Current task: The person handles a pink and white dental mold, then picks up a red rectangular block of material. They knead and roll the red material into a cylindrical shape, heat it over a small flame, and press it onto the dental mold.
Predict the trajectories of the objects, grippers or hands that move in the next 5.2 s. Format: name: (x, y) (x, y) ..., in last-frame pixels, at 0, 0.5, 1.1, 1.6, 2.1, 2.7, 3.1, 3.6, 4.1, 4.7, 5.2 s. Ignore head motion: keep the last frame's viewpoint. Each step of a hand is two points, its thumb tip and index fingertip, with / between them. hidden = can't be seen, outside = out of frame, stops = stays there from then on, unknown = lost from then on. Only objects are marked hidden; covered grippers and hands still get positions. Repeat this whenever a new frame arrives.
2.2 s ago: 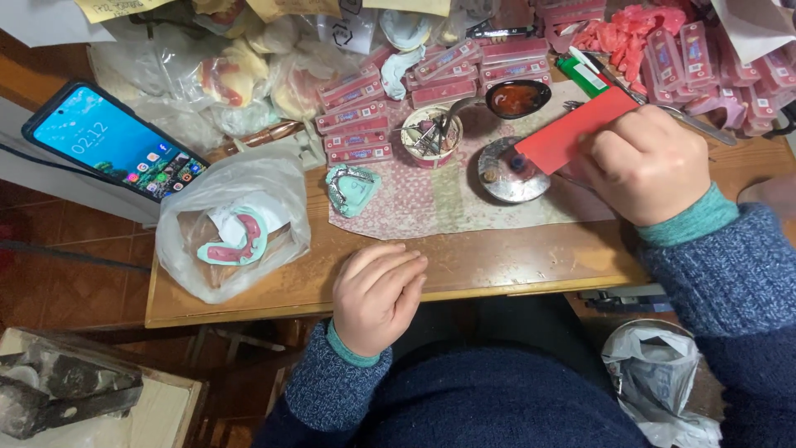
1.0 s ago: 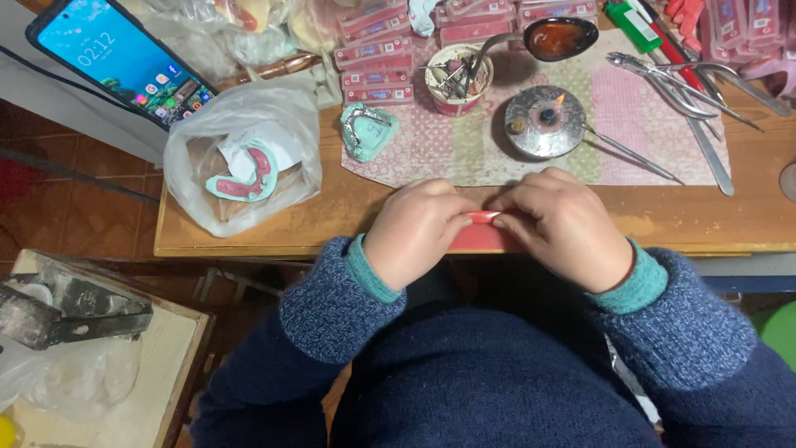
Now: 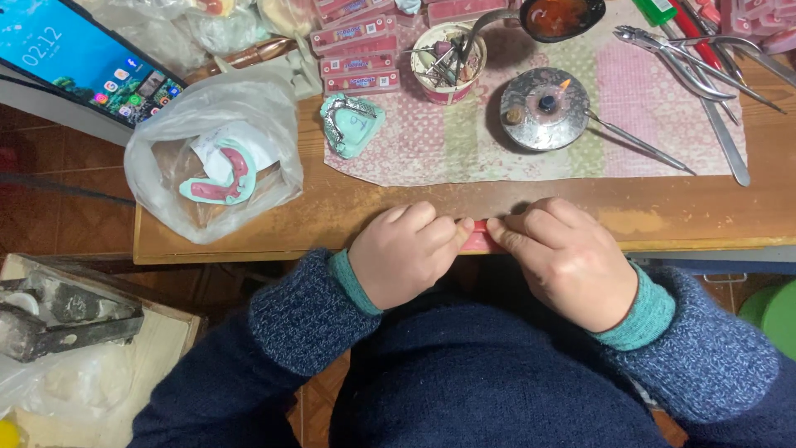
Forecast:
red wax strip: (479, 235) (476, 236) (486, 247) (489, 239) (498, 251) (493, 248) (490, 265) (491, 262) (586, 97) (504, 151) (570, 94)
left hand: (451, 248)/(468, 221) (442, 245)/(450, 217) (446, 264)/(438, 238) (432, 254)/(429, 228) (418, 260)/(435, 246) (427, 263)/(432, 236) (426, 267)/(432, 242) (443, 279)/(448, 259) (397, 239)/(409, 225) (428, 245)/(394, 247) (420, 237)/(408, 224)
right hand: (514, 250)/(489, 221) (507, 243)/(505, 219) (541, 253)/(532, 229) (546, 242)/(537, 218) (553, 242)/(543, 220) (580, 246)/(558, 223) (586, 259)/(564, 247) (540, 270)/(529, 240) (642, 99)/(637, 82) (564, 148)/(549, 125) (603, 102)/(617, 86)

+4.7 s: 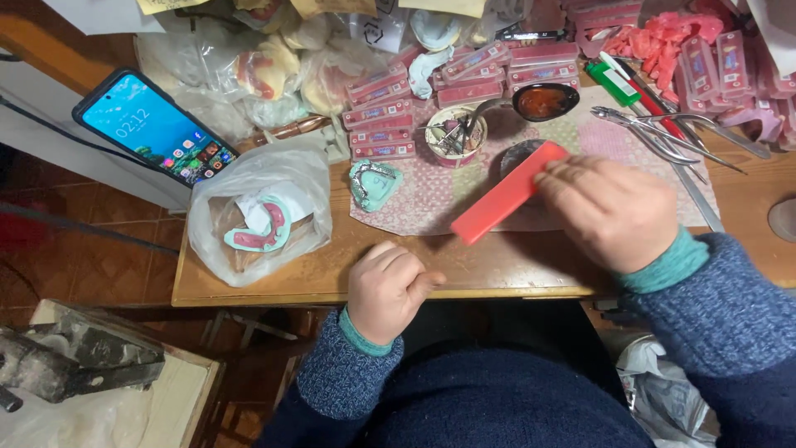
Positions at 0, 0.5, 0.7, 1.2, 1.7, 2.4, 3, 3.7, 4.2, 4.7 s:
red wax strip: (509, 192) (559, 150) (502, 199) (585, 137) (557, 160) (541, 168) (500, 206) (508, 197) (594, 136) (520, 213)
left hand: (445, 275)/(415, 276) (438, 267)/(429, 254) (439, 268)/(430, 255) (439, 268)/(430, 256) (440, 268)/(432, 258) (439, 269)/(431, 259) (442, 268)/(432, 258) (441, 268)/(433, 259) (441, 268)/(432, 259) (416, 264)/(408, 259)
right hand: (557, 190)/(544, 171) (586, 155)/(595, 143) (547, 191)/(539, 177) (610, 145)/(626, 144) (591, 163)/(599, 160) (588, 174)/(576, 159) (550, 198)/(540, 184) (556, 192)/(546, 178) (618, 145)/(634, 143) (565, 219)/(553, 194)

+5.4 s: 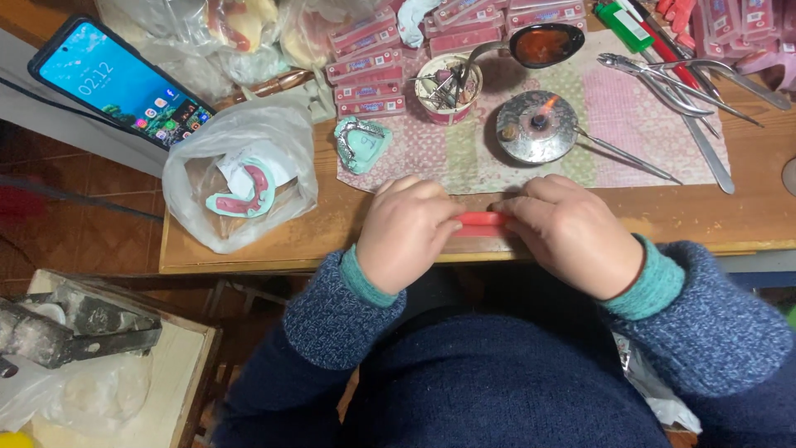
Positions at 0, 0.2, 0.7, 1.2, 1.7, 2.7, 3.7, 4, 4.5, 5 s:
red wax strip: (483, 223) (479, 223) (483, 229) (483, 229) (488, 230) (506, 224) (497, 236) (498, 232) (497, 224) (489, 220)
left hand: (458, 223)/(460, 213) (457, 227)/(460, 220) (454, 235)/(463, 218) (453, 236)/(462, 219) (465, 235)/(471, 207) (505, 230)/(486, 227) (503, 248)/(477, 240) (496, 251)/(485, 219) (488, 248)/(477, 208) (467, 243)/(457, 211)
right hand: (510, 231)/(501, 211) (511, 234)/(497, 213) (529, 249)/(499, 211) (527, 246)/(499, 211) (519, 237)/(500, 203) (517, 232)/(510, 209) (512, 243)/(503, 224) (518, 239)/(512, 218) (520, 231)/(522, 212) (515, 229)/(518, 210)

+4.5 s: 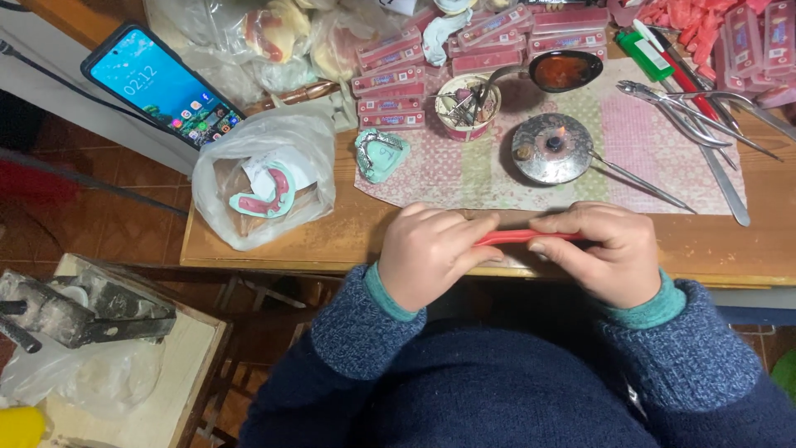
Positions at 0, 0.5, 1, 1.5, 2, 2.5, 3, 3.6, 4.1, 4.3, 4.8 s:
red wax strip: (512, 236) (505, 233) (498, 232) (497, 241) (500, 244) (494, 250) (603, 191) (506, 234) (507, 243) stops
left hand: (503, 260)/(494, 220) (483, 254)/(475, 222) (470, 249)/(466, 215) (463, 249)/(465, 228) (491, 261)/(489, 229) (490, 258)/(487, 240) (396, 226)/(394, 216) (478, 247)/(472, 221) (469, 258)/(472, 223) (452, 243)/(470, 228) (451, 249)/(469, 235)
right hand: (535, 245)/(539, 227) (530, 243)/(535, 224) (534, 242)/(538, 223) (536, 256)/(538, 234) (514, 258)/(508, 226) (522, 261)/(507, 233) (586, 225)/(602, 207) (539, 252)/(533, 222) (537, 261)/(529, 234) stops

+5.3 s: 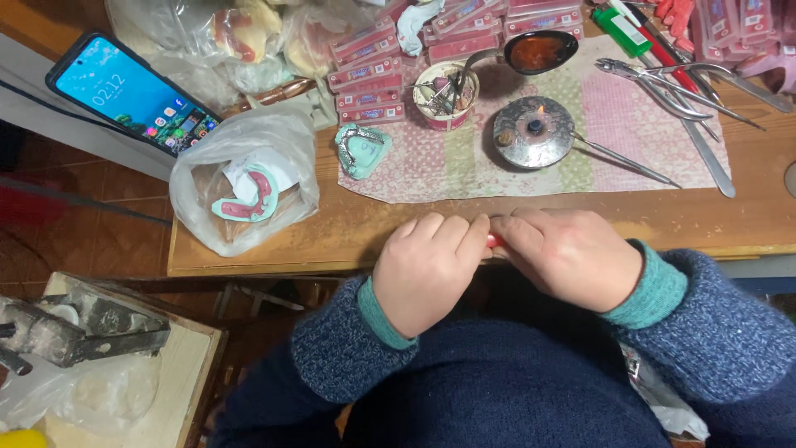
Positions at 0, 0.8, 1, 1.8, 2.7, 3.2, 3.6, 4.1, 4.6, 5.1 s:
red wax strip: (493, 240) (485, 245) (484, 245) (481, 245) (478, 245) (479, 237) (485, 238) (493, 237) (485, 243) (473, 243)
left hand: (483, 251)/(481, 219) (465, 255)/(465, 241) (466, 257)/(461, 240) (456, 258)/(454, 243) (451, 258)/(444, 241) (460, 265)/(454, 227) (485, 256)/(465, 235) (495, 249)/(471, 236) (477, 259)/(462, 245) (449, 260)/(444, 239)
right hand: (506, 257)/(500, 232) (493, 259)/(510, 242) (493, 260)/(514, 241) (510, 262)/(526, 239) (526, 256)/(536, 225) (543, 244)/(540, 217) (521, 254)/(493, 208) (518, 251)/(488, 210) (521, 259)/(502, 227) (536, 254)/(527, 228)

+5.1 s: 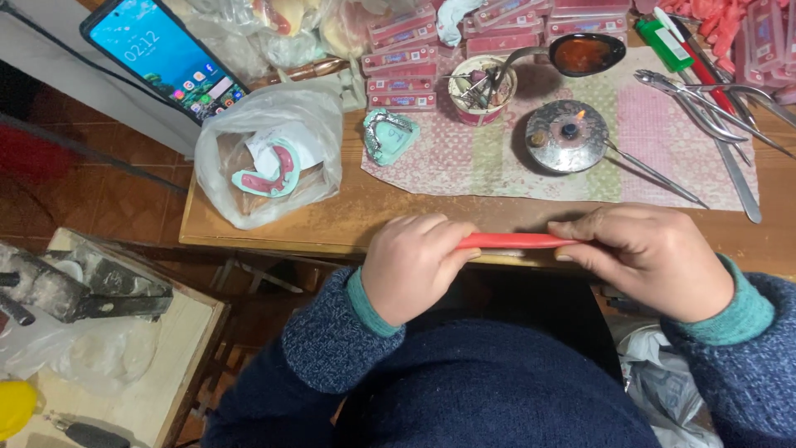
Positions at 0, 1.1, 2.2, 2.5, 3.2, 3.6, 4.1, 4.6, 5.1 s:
red wax strip: (501, 240) (502, 243) (516, 237) (524, 236) (532, 231) (526, 235) (523, 237) (525, 236) (517, 230)
left hand: (476, 254)/(473, 233) (479, 260)/(472, 233) (468, 250)/(471, 216) (469, 243)/(471, 220) (521, 242)/(515, 214) (518, 251)/(509, 225) (508, 251)/(502, 223) (506, 254)/(499, 224) (499, 247)/(494, 215)
right hand: (564, 258)/(558, 231) (533, 260)/(539, 233) (548, 253)/(555, 226) (555, 257)/(558, 228) (543, 249)/(532, 217) (547, 257)/(556, 227) (559, 255)/(571, 225) (579, 251)/(585, 221) (599, 243)/(583, 206)

